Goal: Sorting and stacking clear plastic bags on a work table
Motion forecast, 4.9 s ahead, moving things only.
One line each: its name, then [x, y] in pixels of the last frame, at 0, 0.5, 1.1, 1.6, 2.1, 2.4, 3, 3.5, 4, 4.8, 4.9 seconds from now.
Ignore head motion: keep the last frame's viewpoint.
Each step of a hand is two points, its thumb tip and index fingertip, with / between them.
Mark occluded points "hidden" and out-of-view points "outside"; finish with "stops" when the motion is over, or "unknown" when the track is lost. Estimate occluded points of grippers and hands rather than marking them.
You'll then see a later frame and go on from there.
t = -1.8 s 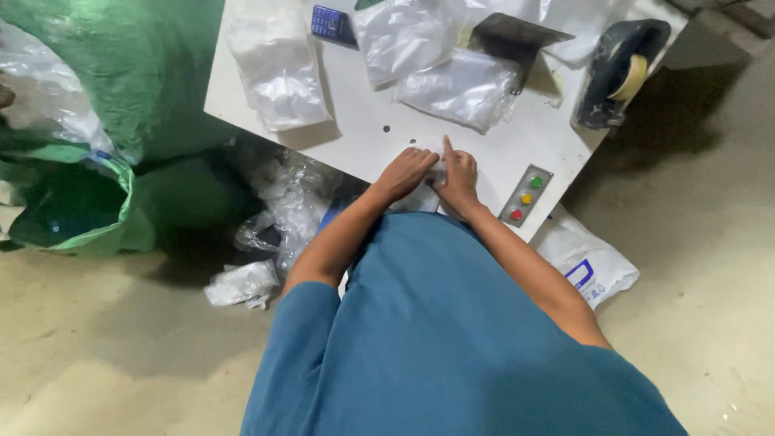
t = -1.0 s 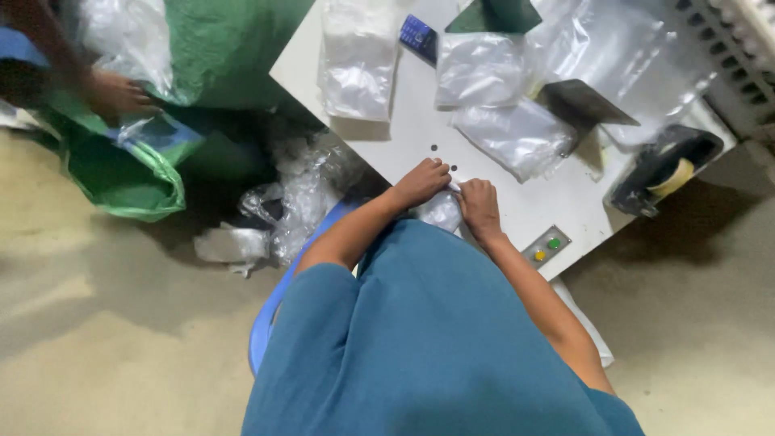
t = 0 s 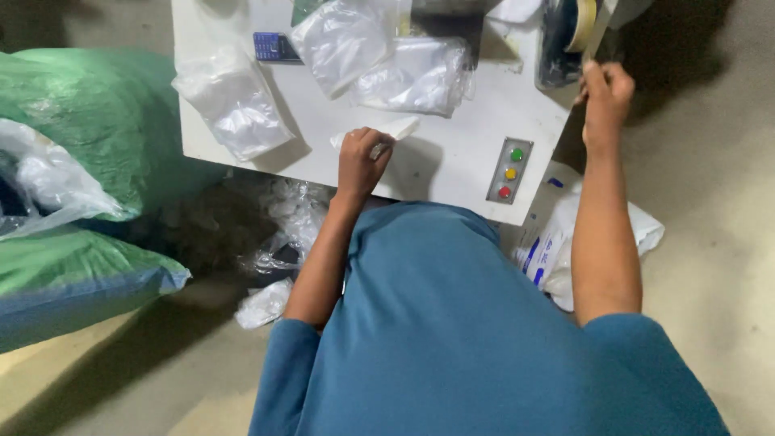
small folded packet of clear bags: [380, 134] [385, 152] [334, 100] [325, 104] stops
small folded packet of clear bags: [343, 42] [343, 42] [344, 55] [412, 140] [428, 154] [425, 183] [476, 181] [494, 167] stops
stack of clear plastic bags: hidden hidden hidden hidden hidden hidden outside outside [455, 1] [566, 58] [525, 98]
left hand: [392, 147]/[390, 147] [416, 161]/[417, 160] [306, 91]/[303, 86] [411, 129]/[416, 107] [421, 151]/[421, 138] [426, 164]/[427, 151] [413, 124]/[405, 121] [316, 0]/[328, 11] outside [405, 94]/[377, 88] [416, 116]/[367, 76]
right hand: [588, 67]/[584, 87] [441, 138]/[444, 156] [368, 54]/[388, 40] [435, 121]/[436, 118] [417, 187]/[417, 166] [426, 177]/[427, 149] [494, 147]/[497, 145] [428, 141]/[443, 129] outside [557, 111]/[569, 88] [526, 157]/[540, 137]

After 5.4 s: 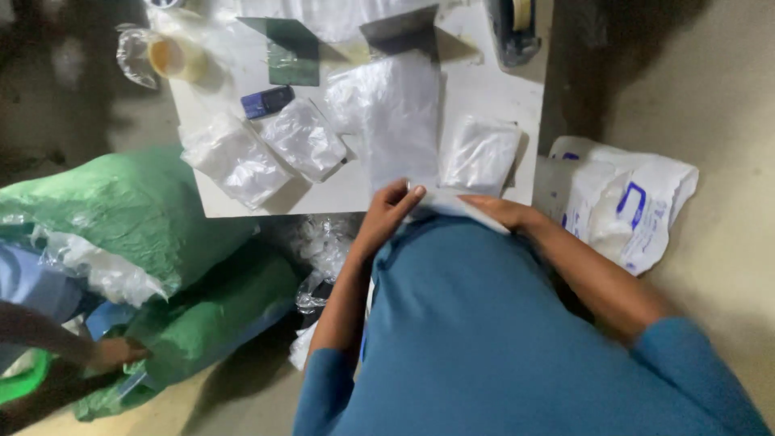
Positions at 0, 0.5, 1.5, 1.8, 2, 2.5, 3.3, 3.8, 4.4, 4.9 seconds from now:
stack of clear plastic bags: [451, 206] [434, 121] [534, 118] [546, 106] [542, 109] [508, 131] [507, 123] [447, 130] [449, 167] [439, 150]
long flat clear plastic bag: [401, 127] [401, 127] [401, 127] [398, 144] [397, 144] [399, 136] [398, 127] [380, 114] [364, 132] [364, 132]
left hand: [424, 204]/[412, 190] [430, 161]/[398, 152] [429, 180]/[420, 176] [413, 164]/[408, 167] [410, 164]/[410, 157] [405, 171]/[399, 170] [397, 158]/[394, 160] [386, 130]/[395, 144] [436, 140]/[434, 136] [482, 161]/[485, 152]
right hand: [465, 199]/[451, 199] [452, 152]/[458, 139] [542, 126]/[513, 95] [513, 122]/[525, 94] [509, 129]/[525, 104] [481, 142]/[502, 122] [474, 136]/[497, 113] [433, 145]/[445, 122] [426, 167]/[435, 163] [440, 154]/[433, 153]

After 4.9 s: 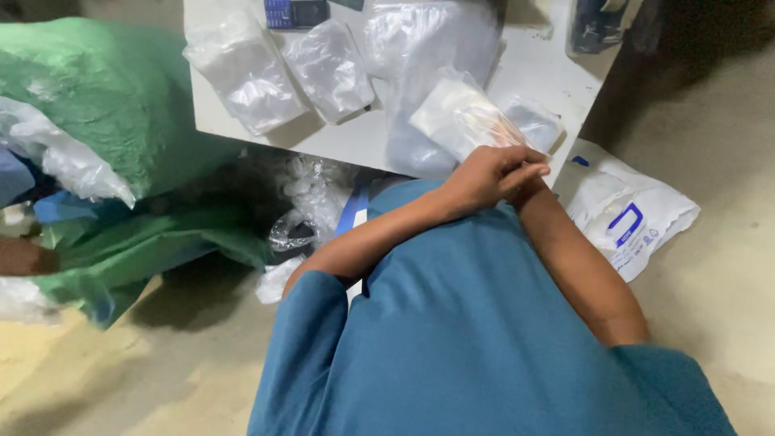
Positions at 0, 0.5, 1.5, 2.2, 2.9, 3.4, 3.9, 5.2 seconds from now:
stack of clear plastic bags: [470, 125] [448, 53] [456, 147] [511, 88] [439, 132] [443, 136] [555, 108] [434, 89]
left hand: [542, 160]/[547, 150] [441, 92]/[421, 91] [439, 147]/[414, 121] [426, 139]/[428, 140] [423, 138]/[425, 107] [423, 140]/[402, 93] outside [356, 120]/[352, 134]
right hand: [482, 133]/[475, 129] [458, 88]/[486, 79] [488, 141]/[480, 141] [514, 112]/[533, 98] [447, 133]/[449, 124] [439, 142]/[464, 122] [566, 119]/[574, 118] [454, 85]/[454, 85]

